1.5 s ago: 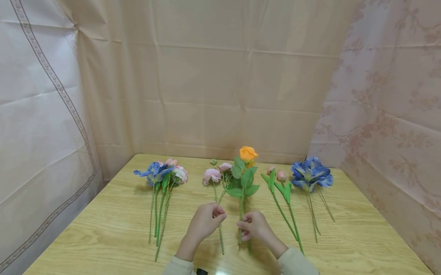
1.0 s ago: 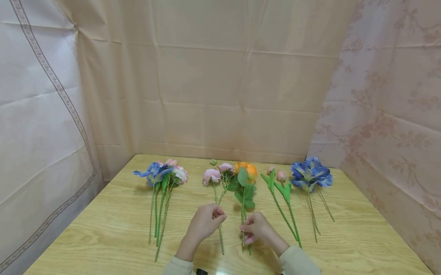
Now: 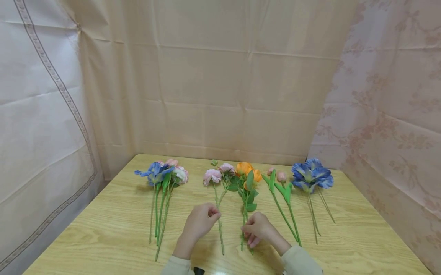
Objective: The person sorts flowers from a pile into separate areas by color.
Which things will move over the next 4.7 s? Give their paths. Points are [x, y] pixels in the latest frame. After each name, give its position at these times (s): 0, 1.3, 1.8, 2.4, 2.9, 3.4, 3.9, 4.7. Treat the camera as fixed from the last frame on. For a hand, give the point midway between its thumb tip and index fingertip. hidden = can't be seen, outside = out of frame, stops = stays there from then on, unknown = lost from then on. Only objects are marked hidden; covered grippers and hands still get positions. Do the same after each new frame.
pink tulip with green leaves: [164, 196] [164, 195] [165, 192] [171, 182] [192, 179] [214, 180] [233, 186] [243, 182]
left hand: [220, 215] [162, 219] [163, 217] [172, 209] [191, 209] [212, 214] [227, 221] [235, 219]
right hand: [243, 231] [239, 231] [239, 231] [238, 231] [237, 230] [235, 228] [225, 233] [230, 225]

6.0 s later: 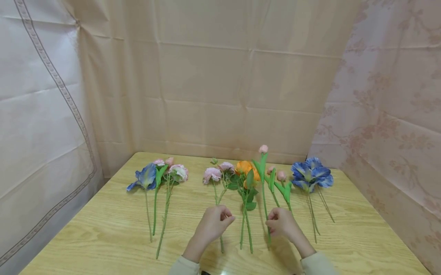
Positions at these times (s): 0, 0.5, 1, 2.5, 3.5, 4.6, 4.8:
pink tulip with green leaves: [263, 191] [272, 200] [274, 202] stops
left hand: [234, 218] [234, 219] [234, 221] [224, 218] [164, 217] [168, 218] [169, 216]
right hand: [268, 223] [281, 227] [285, 229] [275, 228] [271, 231] stops

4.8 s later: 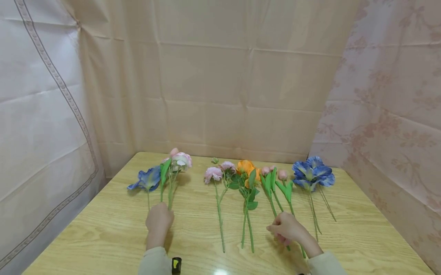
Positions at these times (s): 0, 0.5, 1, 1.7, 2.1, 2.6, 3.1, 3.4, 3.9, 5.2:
pink peony spray with two blooms and a bud: [172, 186] [174, 184] [174, 176] [198, 175] [214, 176] [224, 176] [225, 175] [225, 181] [224, 189] [222, 197]
left hand: [170, 215] [171, 210] [178, 204] [205, 207] [218, 212] [228, 216] [228, 215] [228, 214] [226, 216] [226, 221]
right hand: [271, 231] [269, 232] [265, 232] [248, 229] [237, 228] [230, 235] stops

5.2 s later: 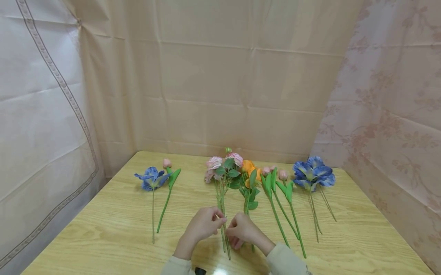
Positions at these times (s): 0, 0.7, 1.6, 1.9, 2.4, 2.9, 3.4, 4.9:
blue iris on a thin stem: [153, 192] [153, 192] [153, 192] [153, 192] [151, 193] [153, 185] [163, 166] [228, 171]
left hand: [226, 221] [184, 203] [151, 221] [150, 221] [151, 223] [154, 220] [166, 207] [227, 218]
right hand: [228, 235] [230, 235] [232, 237] [232, 238] [232, 238] [232, 238] [233, 237] [225, 225]

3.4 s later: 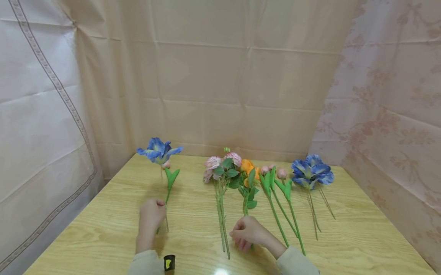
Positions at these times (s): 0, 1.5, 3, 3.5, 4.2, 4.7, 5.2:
blue iris on a thin stem: [161, 167] [225, 171] [309, 160] [313, 172] [306, 178] stops
left hand: [165, 208] [226, 218] [228, 223] [228, 224] [228, 227] stops
right hand: [232, 236] [224, 225] [308, 201] [315, 209] [314, 216] stops

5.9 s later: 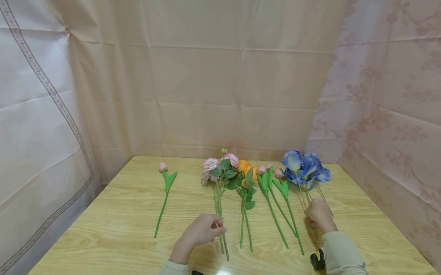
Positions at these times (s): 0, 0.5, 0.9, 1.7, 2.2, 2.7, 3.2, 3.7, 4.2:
blue iris on a thin stem: [296, 178] [286, 179] stops
pink tulip with green leaves: [167, 196] [167, 196] [167, 196] [167, 196] [167, 196] [167, 195] [165, 189] [174, 177] [192, 168]
left hand: [226, 231] [226, 231] [224, 230] [166, 213] [159, 220] [160, 218] [162, 217] [175, 206] [197, 206]
right hand: [311, 214] [310, 215] [309, 214] [294, 208] [289, 210] [289, 213] [286, 215] [281, 216] [273, 218]

